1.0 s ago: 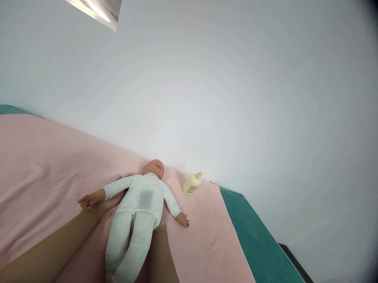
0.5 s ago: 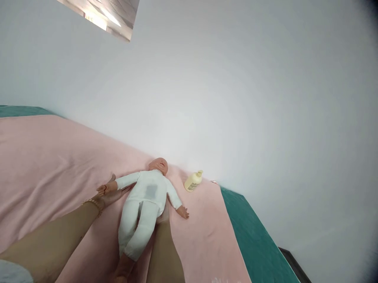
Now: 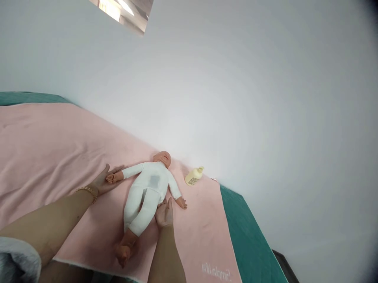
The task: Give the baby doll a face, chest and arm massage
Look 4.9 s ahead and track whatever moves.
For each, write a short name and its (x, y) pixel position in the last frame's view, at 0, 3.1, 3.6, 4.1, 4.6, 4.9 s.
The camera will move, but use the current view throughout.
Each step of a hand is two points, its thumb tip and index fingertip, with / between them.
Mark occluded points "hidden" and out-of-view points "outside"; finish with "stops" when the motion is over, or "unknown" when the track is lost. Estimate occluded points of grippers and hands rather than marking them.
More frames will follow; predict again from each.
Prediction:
left hand: (111, 164)/(124, 166) (159, 158)/(157, 156) unknown

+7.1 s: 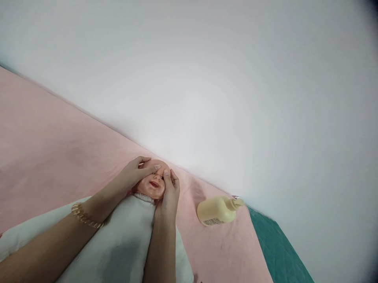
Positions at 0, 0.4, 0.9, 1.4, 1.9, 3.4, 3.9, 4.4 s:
baby doll in white outfit: (123, 246) (123, 245) (123, 247) (123, 246) (123, 247) (123, 246) (115, 262) (117, 259)
left hand: (159, 166)/(152, 161) (155, 161)/(152, 159) (159, 165)/(152, 161) (155, 162)/(153, 160) (158, 165)/(152, 161) (154, 161)/(153, 160) (154, 182)/(151, 160) unknown

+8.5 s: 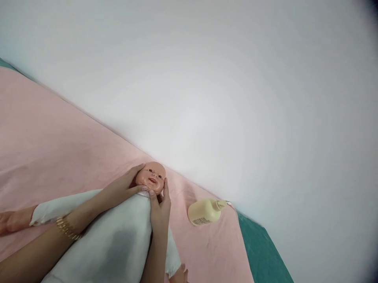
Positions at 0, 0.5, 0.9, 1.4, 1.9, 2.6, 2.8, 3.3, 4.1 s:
right hand: (153, 188)/(167, 178) (159, 188)/(167, 178) (152, 188)/(166, 177) (161, 188)/(168, 179) (151, 188)/(166, 178) (161, 189)/(168, 179) stops

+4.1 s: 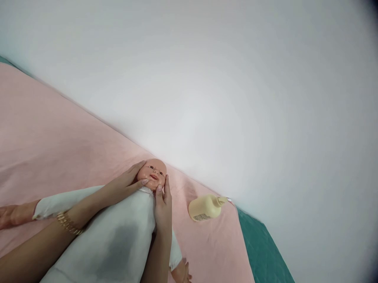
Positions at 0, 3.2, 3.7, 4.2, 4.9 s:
baby doll in white outfit: (119, 241) outside outside (103, 265) (102, 262)
left hand: (147, 178)/(147, 160) outside outside (121, 248)/(137, 229) (99, 228)/(112, 201)
right hand: (161, 183)/(169, 175) outside/(139, 235) (103, 257)/(117, 218) (147, 250)/(155, 219) (126, 237)/(130, 211)

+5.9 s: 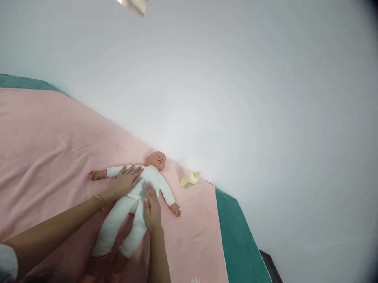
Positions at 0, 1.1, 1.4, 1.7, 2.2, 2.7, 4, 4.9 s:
left hand: (141, 178)/(144, 171) (145, 176)/(148, 169) (137, 175)/(140, 168) (132, 175)/(136, 171) (131, 176)/(136, 173) (128, 177)/(132, 175) unknown
right hand: (146, 198)/(145, 186) (149, 198)/(150, 187) (137, 198)/(137, 186) (145, 182)/(148, 173) (157, 186)/(163, 180) (178, 216)/(179, 210) (181, 212)/(179, 209) (153, 197)/(156, 190)

